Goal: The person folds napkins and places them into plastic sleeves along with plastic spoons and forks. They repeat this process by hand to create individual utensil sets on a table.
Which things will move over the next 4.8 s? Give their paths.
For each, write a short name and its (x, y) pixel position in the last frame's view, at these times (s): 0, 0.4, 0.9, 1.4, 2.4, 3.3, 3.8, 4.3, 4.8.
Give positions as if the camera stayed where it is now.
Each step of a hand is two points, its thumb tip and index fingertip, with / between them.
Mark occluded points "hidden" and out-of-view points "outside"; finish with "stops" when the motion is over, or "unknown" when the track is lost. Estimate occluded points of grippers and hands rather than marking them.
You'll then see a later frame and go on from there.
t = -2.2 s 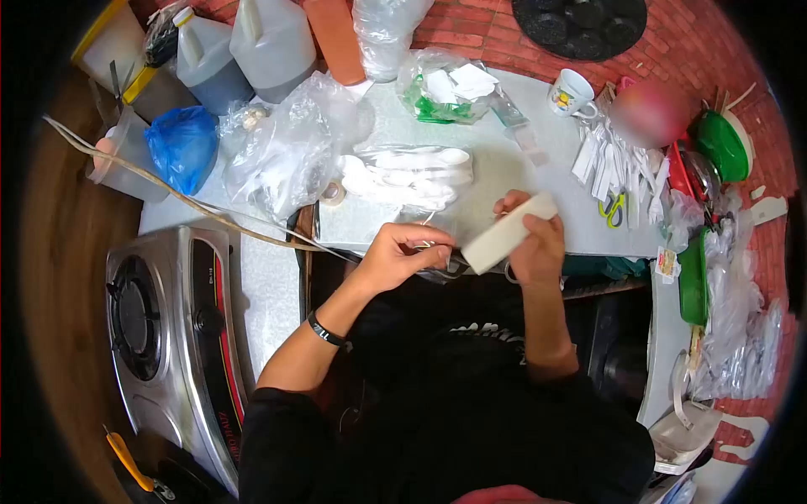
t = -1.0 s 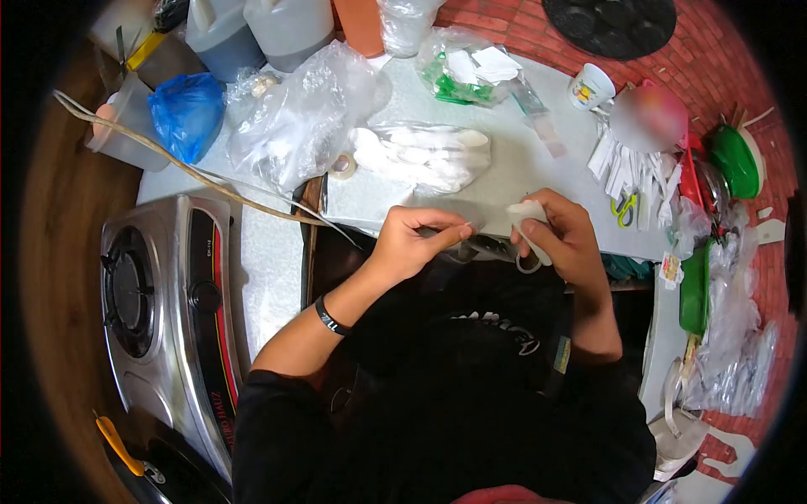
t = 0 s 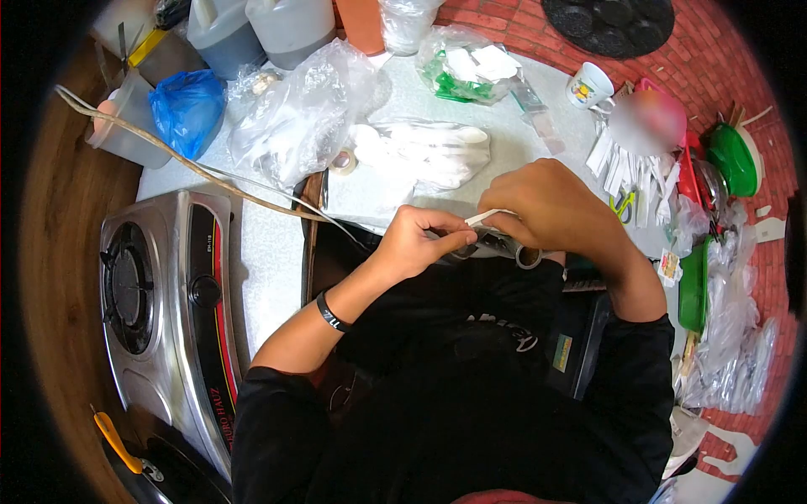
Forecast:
folded white napkin: (488, 214) (481, 217) (484, 228) (487, 226) (478, 221) (452, 252) (454, 232) (432, 247) (425, 256)
clear plastic sleeve: (469, 246) (461, 248) (463, 249) (468, 244) (455, 250) (441, 267) (443, 251) (428, 259) (425, 256)
left hand: (471, 238)/(469, 232) (468, 235)/(471, 230) (472, 241)/(475, 234) (471, 239)/(472, 236) (473, 238)/(478, 234) (462, 228)/(457, 219) (463, 225)/(465, 227) (456, 215)/(457, 212) (450, 206)/(454, 207)
right hand: (496, 223)/(505, 214) (485, 227)/(494, 216) (484, 227)/(486, 219) (494, 217)/(462, 193) (498, 204)/(472, 165) (482, 241)/(456, 195) (480, 237)/(445, 176) (460, 240)/(427, 192) (435, 234)/(413, 194)

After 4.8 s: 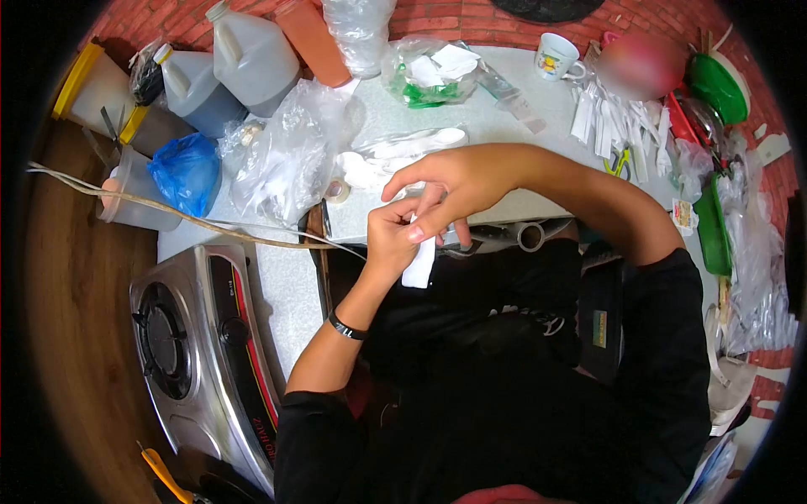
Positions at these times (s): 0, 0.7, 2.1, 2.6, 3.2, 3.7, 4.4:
clear plastic sleeve: (421, 260) (425, 262) (415, 239) (418, 236) (424, 229) (413, 238) (408, 236)
white plastic spoon: hidden hidden hidden (461, 116) (419, 191) (418, 192) (407, 232)
left hand: (436, 208)/(442, 208) (431, 210)/(435, 199) (426, 206)/(422, 212) (427, 206)/(426, 205) (427, 209)/(428, 215) (422, 202)/(424, 213) (416, 197)/(423, 200)
right hand: (418, 237)/(396, 205) (398, 234)/(389, 208) (408, 172)/(407, 166) (492, 97)/(483, 94) (435, 170)/(437, 175) (432, 148)/(432, 154) (414, 194)/(410, 192)

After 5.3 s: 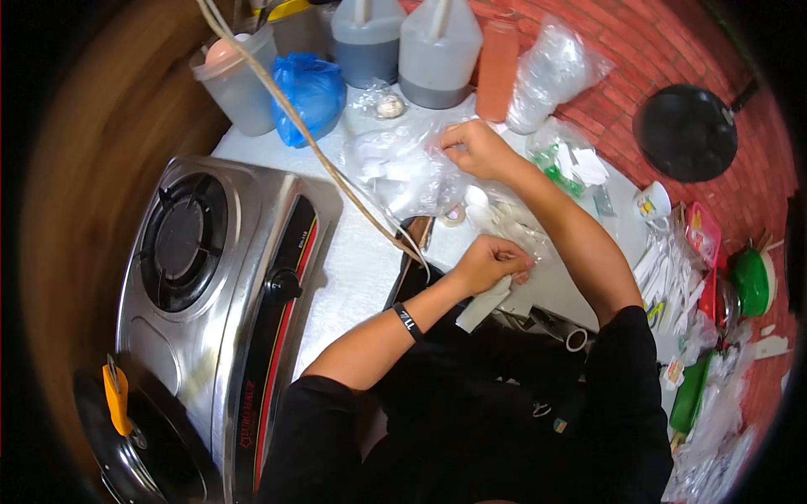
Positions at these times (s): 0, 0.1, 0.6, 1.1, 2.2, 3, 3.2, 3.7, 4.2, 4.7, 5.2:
folded white napkin: (482, 306) (480, 305) (474, 308) (477, 308) (489, 307) (489, 310) (488, 309) (480, 298) (474, 298) (502, 294) (509, 287)
clear plastic sleeve: (499, 291) (496, 292) (490, 296) (494, 293) (505, 292) (506, 296) (506, 294) (516, 275) (499, 281) (522, 272) (531, 267)
white plastic fork: hidden hidden hidden hidden (612, 226) (559, 246) (560, 253) (551, 246) (514, 262) (516, 276) (525, 272)
large clear plastic bag of forks: (406, 166) (402, 168) (408, 160) (409, 158) (429, 156) stops
left hand: (529, 265)/(531, 267) (528, 264)/(530, 268) (529, 266)/(526, 272) (527, 264)/(528, 269) (530, 276)/(529, 276) (532, 280)/(528, 284) (532, 281)/(529, 284) (531, 268)/(529, 278) (525, 246)/(528, 263) (520, 241)/(528, 260) (521, 263)/(527, 261)
right hand: (449, 154)/(437, 148) (430, 157)/(416, 141) (429, 167)/(425, 157) (432, 165)/(431, 163) (578, 241)/(577, 237) (566, 236)/(565, 241) (579, 238)/(578, 228) (565, 236)/(560, 227) (531, 250)/(527, 244) (551, 255)/(552, 251) (570, 230)/(577, 204)

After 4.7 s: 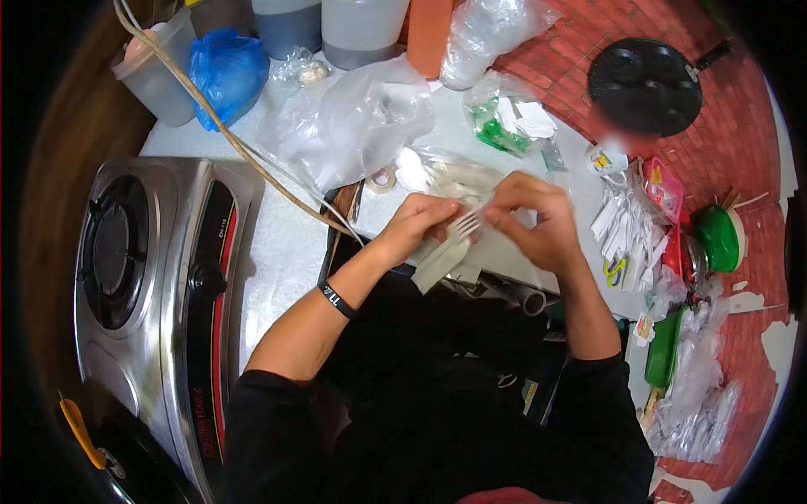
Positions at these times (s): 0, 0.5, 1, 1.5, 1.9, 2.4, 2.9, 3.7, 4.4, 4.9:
folded white napkin: (440, 263) (450, 254) (482, 266) (627, 218) (566, 227) stops
clear plastic sleeve: (460, 236) (474, 230) (487, 233) (627, 178) (557, 203) (559, 206) (566, 207) (558, 207) stops
white plastic fork: (454, 241) (467, 236) (483, 233) (628, 193) (560, 213) (561, 216) (567, 216) (559, 215) stops
left hand: (455, 201)/(469, 222) (461, 226)/(469, 223) (479, 232)/(489, 221) (477, 241)/(482, 234) (475, 243)/(479, 237) (475, 241)/(478, 236) stops
right hand: (492, 215)/(492, 210) (512, 184)/(520, 155) (485, 262)/(487, 247) (627, 218)/(636, 210) (563, 244)/(580, 229) (565, 245)/(576, 235) (567, 247)/(581, 236) (563, 247)/(578, 235) (556, 246)/(569, 234) (565, 245)/(571, 238)

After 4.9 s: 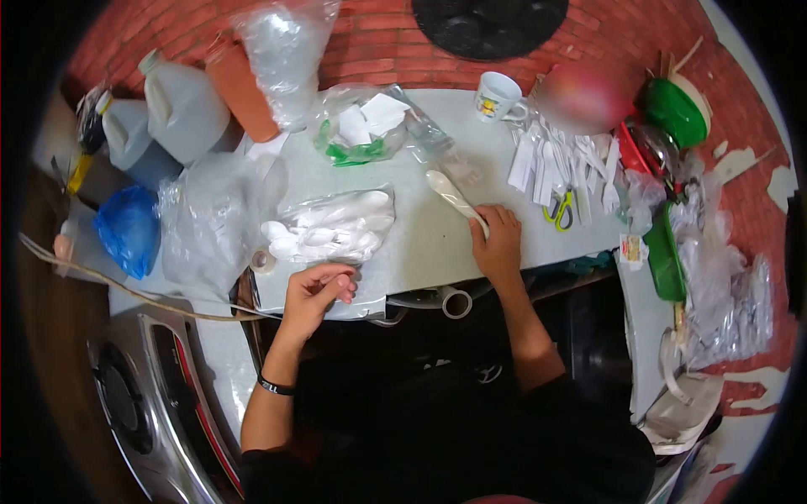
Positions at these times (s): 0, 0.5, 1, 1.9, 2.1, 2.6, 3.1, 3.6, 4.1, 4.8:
folded white napkin: (465, 208) (549, 175) hidden hidden hidden hidden hidden hidden hidden hidden
clear plastic sleeve: (445, 188) (526, 136) hidden hidden hidden hidden hidden hidden hidden hidden
white plastic fork: (453, 195) (534, 147) hidden hidden hidden hidden hidden hidden hidden hidden
white plastic spoon: hidden hidden hidden hidden hidden (329, 224) (250, 281) (261, 310) (283, 275) (316, 235)
left hand: (345, 279)/(351, 271) (345, 278)/(353, 273) (348, 282)/(354, 273) (340, 249)/(340, 238) (337, 239)/(340, 222) (325, 241)/(321, 230) (215, 278)/(228, 266) (243, 292)/(250, 291) (288, 290)/(285, 278) (326, 237)/(326, 223)
right hand: (473, 223)/(477, 212) (568, 191)/(572, 182) (516, 229)/(528, 206) (480, 233)/(489, 215) (482, 231)/(492, 213) (483, 235)/(491, 216) (457, 175)/(463, 154) (457, 160)/(457, 142) (451, 157)/(449, 138) (462, 140)/(466, 130)

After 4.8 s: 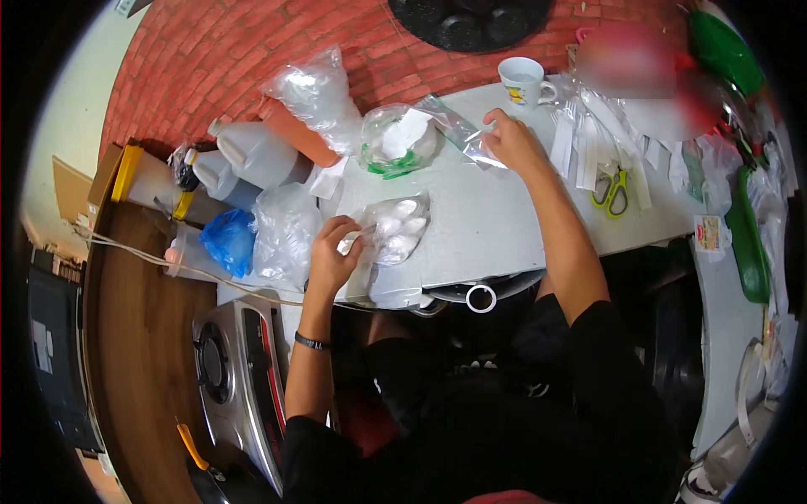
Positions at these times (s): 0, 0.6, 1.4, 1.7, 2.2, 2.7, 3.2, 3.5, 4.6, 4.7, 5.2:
clear plastic sleeve: (462, 132) (464, 130) (497, 114) (450, 205) (398, 330) (402, 323) (373, 301) (371, 295) (394, 349) (393, 335) (390, 295)
left hand: (360, 241)/(359, 229) (475, 210)/(475, 190) (514, 195)/(496, 148) (483, 241)/(432, 174) (401, 325)/(406, 316) (397, 322)/(397, 323) (371, 290)/(373, 291) (373, 285)/(374, 295) (407, 325)/(411, 302) (397, 306)/(403, 295) (396, 292)/(398, 291)
right hand: (487, 136)/(489, 125) (500, 136)/(495, 126) (525, 146)/(508, 102) (477, 228)/(466, 218) (408, 299)/(410, 296) (459, 268)/(459, 268) (488, 253)/(488, 256) (488, 251)/(489, 257) (405, 311)/(414, 306) (394, 299)/(403, 293) (438, 123)/(426, 106)

